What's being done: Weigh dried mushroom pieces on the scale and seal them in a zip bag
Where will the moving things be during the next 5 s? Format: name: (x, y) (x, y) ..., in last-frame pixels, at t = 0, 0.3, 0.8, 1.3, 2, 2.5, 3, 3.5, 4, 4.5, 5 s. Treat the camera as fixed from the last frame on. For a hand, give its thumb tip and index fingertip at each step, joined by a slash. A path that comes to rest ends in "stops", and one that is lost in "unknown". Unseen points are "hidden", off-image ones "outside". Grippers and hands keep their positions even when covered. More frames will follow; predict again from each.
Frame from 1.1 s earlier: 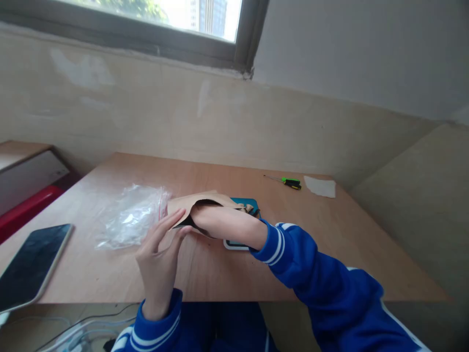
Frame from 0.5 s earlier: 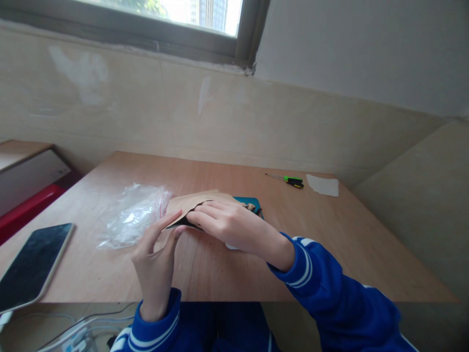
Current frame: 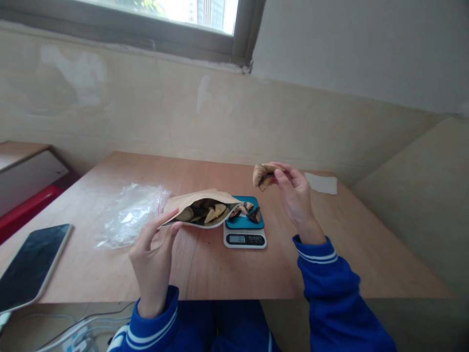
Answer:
brown paper pouch with red label: (201, 208) (202, 208) (203, 208) (203, 206) (189, 181) (196, 181) stops
clear zip bag: hidden hidden hidden hidden hidden hidden hidden (138, 213) (130, 218) (198, 222) (206, 239)
large tan dried mushroom piece: (262, 176) (252, 186) (252, 201) stops
left hand: (179, 222)/(174, 212) (180, 222)/(174, 212) (179, 221)/(175, 213) (178, 219)/(173, 211) (169, 213)/(166, 203) (178, 222)/(177, 209) (192, 213)/(189, 198) (158, 222)/(158, 217) (145, 228)/(138, 234) (210, 256)/(205, 268) (192, 245)/(186, 269)
right hand: (275, 170)/(271, 166) (257, 181)/(257, 180) (253, 194)/(253, 195) (258, 186)/(253, 181) (208, 166)/(202, 151) (212, 187)/(217, 152) (241, 228)/(253, 199) (282, 213)/(284, 199) (239, 226)/(230, 223) (217, 234)/(209, 223) (248, 219)/(244, 210)

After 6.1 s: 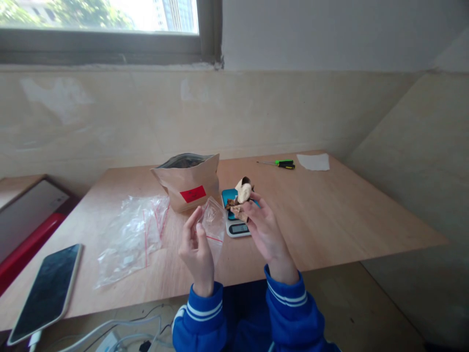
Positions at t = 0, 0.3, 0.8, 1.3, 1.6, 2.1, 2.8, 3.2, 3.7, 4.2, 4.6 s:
clear zip bag: (210, 227) (207, 227) (210, 226) (204, 231) (205, 231) (204, 232) (204, 233) (206, 233) (213, 238) (216, 247) (232, 235)
large tan dried mushroom piece: (248, 191) (248, 191) (248, 191) (248, 191) (248, 191) (249, 194) (250, 198) (231, 203) (219, 230) hidden hidden
bunch of dried mushroom pieces: (243, 197) (212, 214) (208, 232) (196, 236) (197, 235) (198, 234) hidden hidden hidden hidden hidden
dark brown dried mushroom piece: (231, 203) (231, 203) (231, 203) (231, 209) (235, 204) (212, 224) (207, 231) (210, 231) hidden hidden hidden
left hand: (200, 224)/(198, 210) (197, 227)/(198, 213) (186, 231)/(190, 217) (173, 232)/(181, 221) (173, 230)/(182, 220) (174, 226)/(181, 217) (177, 225)/(185, 217) (181, 222)/(188, 216) (184, 221)/(189, 214) (196, 221)/(205, 213) (210, 230)/(209, 221)
right hand: (243, 202)/(243, 195) (206, 224)/(212, 218) (212, 230)/(210, 244) (230, 211)/(226, 202) (233, 206)/(232, 199) (237, 198)/(234, 188) (246, 196)/(244, 195) (240, 195)/(235, 193) (238, 209)/(229, 204) (229, 220)/(230, 222) (256, 207)/(256, 219)

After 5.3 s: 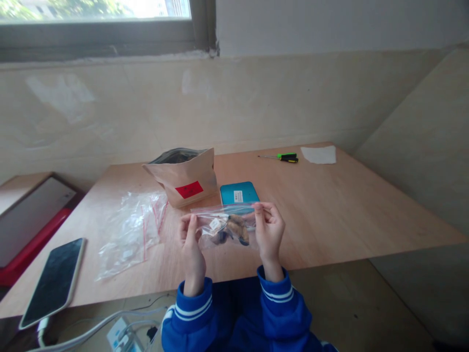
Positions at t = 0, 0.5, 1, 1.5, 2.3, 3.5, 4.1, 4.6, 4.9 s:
clear zip bag: (226, 227) (225, 229) (228, 226) (221, 225) (223, 237) (220, 236) (219, 236) stops
left hand: (194, 216)/(197, 220) (194, 218)/(195, 222) (194, 220)/(195, 222) (184, 220)/(189, 219) (211, 227)/(212, 224) (215, 230)/(217, 225) (207, 228)/(207, 227) (211, 230)/(211, 225) (212, 231)/(213, 229)
right hand: (255, 203)/(253, 208) (253, 207)/(250, 211) (260, 207)/(256, 214) (252, 207)/(248, 207) (222, 223)/(223, 226) (226, 218)/(222, 228) (213, 227)/(212, 223) (223, 221)/(221, 231) (226, 221)/(222, 234)

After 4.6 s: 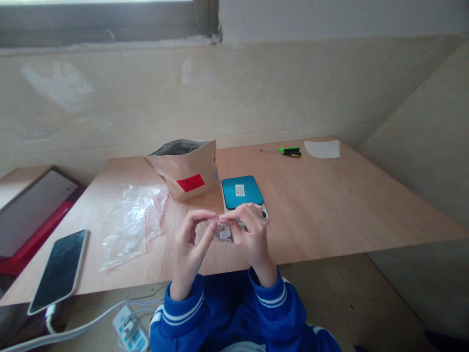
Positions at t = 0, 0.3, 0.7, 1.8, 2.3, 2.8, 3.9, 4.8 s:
clear zip bag: (221, 231) (222, 232) (214, 230) (214, 230) (217, 231) (208, 231) stops
left hand: (213, 222)/(214, 218) (214, 223)/(215, 222) (201, 219)/(203, 219) (211, 222)/(211, 220) (214, 223)/(215, 222) (200, 223)/(200, 223) (201, 224)/(201, 221) (212, 225)/(211, 223)

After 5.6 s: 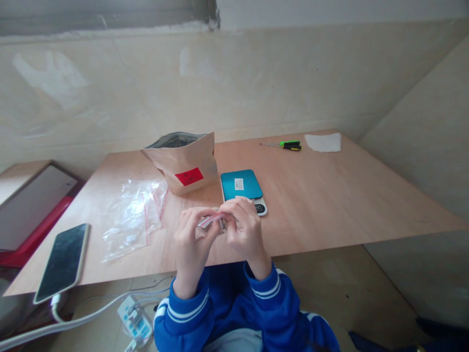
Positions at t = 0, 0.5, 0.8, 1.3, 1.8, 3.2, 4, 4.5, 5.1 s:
left hand: (216, 218)/(216, 217) (206, 217)/(204, 217) (210, 220)/(208, 217) (199, 218)/(199, 216) (202, 220)/(202, 217) (187, 215)/(185, 213) stops
right hand: (229, 212)/(217, 218) (218, 209)/(214, 218) (225, 208)/(216, 220) (215, 213)/(212, 213) (225, 207)/(219, 214) (235, 206)/(233, 206) (239, 202)/(237, 202) (231, 206)/(231, 207) (230, 208)/(230, 207)

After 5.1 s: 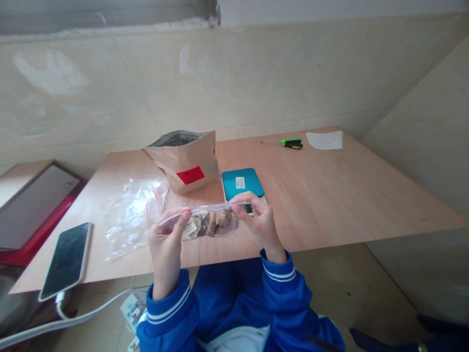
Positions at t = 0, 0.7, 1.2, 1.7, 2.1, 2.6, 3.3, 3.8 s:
left hand: (189, 211)/(188, 211) (188, 211)/(188, 212) (188, 211)/(186, 210) (188, 210)/(189, 212) (190, 212)/(190, 213) (194, 212)/(195, 214) stops
right hand: (232, 206)/(231, 205) (232, 206)/(232, 207) (235, 202)/(231, 204) (230, 210)/(230, 210) (232, 208)/(233, 211) (230, 210)/(230, 213) stops

